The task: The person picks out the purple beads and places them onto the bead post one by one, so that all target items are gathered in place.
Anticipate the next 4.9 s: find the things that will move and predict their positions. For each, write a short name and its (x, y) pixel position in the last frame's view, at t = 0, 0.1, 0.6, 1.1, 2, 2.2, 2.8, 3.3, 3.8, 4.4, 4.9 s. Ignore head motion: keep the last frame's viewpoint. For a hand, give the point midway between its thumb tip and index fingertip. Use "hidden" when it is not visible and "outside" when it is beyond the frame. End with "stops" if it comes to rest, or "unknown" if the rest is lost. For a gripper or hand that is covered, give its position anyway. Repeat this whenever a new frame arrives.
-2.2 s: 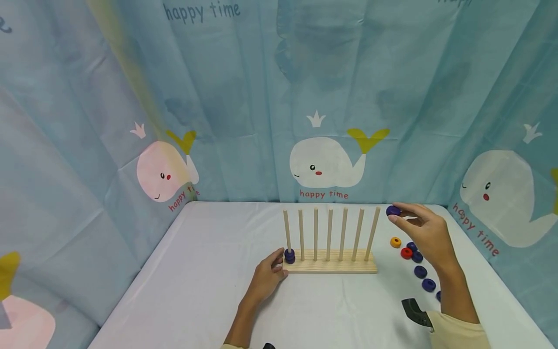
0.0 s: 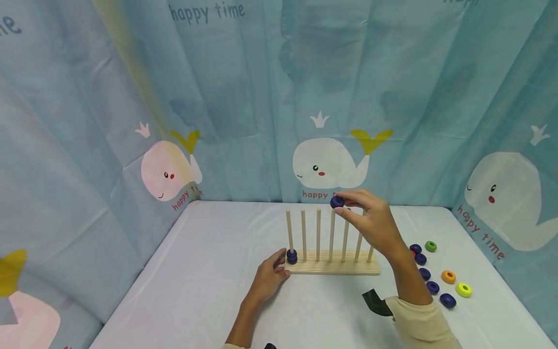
purple bead: (337, 202) (333, 202) (318, 201) (304, 204) (290, 209) (289, 208) (291, 249) stops
right hand: (332, 206) (329, 206) (314, 205) (298, 207) (283, 212) (283, 211) (283, 210) (296, 207) (325, 206) (362, 208) (385, 211)

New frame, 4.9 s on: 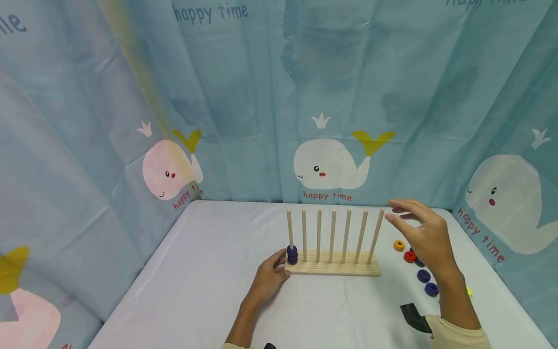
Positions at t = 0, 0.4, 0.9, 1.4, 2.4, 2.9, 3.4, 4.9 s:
right hand: (386, 212) (394, 215) (408, 218) (413, 224) (412, 242) (414, 248) (416, 250) (417, 241)

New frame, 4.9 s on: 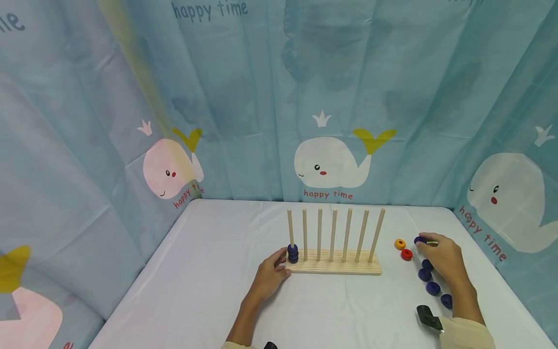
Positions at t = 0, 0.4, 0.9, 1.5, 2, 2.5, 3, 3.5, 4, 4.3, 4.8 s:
purple bead: (420, 240) (418, 229) (412, 218) (403, 212) (394, 200) (377, 197) (352, 199) (327, 202) (310, 204) (303, 205) (296, 208)
right hand: (418, 240) (416, 227) (410, 218) (400, 213) (391, 202) (375, 199) (349, 201) (321, 204) (304, 206) (298, 208) (289, 210)

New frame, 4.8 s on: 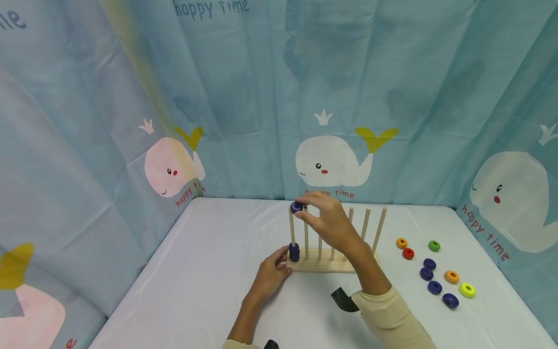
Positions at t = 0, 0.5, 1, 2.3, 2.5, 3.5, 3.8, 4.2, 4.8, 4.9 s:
purple bead: (297, 207) (291, 205) (293, 243) stops
right hand: (290, 209) (284, 209) (287, 208) (365, 208) (375, 210) (420, 222) (426, 229) (430, 239) (429, 257) (429, 258)

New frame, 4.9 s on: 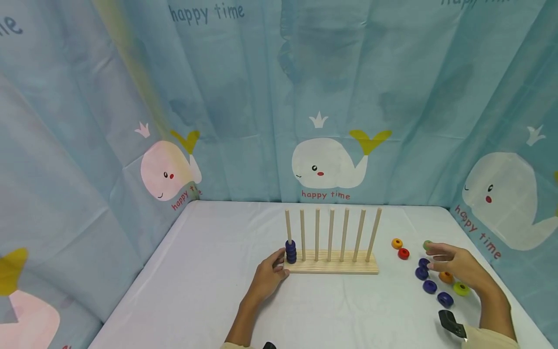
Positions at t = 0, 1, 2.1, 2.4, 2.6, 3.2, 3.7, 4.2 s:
purple bead: (424, 263) (425, 263) (425, 247) (420, 241) (416, 235) (410, 227) (402, 218) (393, 205)
right hand: (424, 258) (423, 265) (421, 248) (417, 242) (413, 236) (408, 228) (400, 220) (390, 206)

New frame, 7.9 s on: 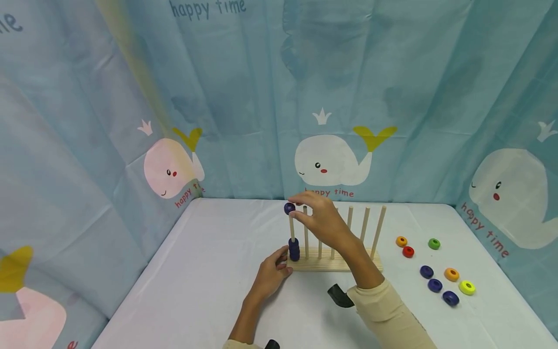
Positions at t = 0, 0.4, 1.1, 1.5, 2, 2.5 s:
purple bead: (289, 207) (293, 237) stops
right hand: (284, 209) (294, 208) (326, 208) (351, 216) (377, 225) (398, 236)

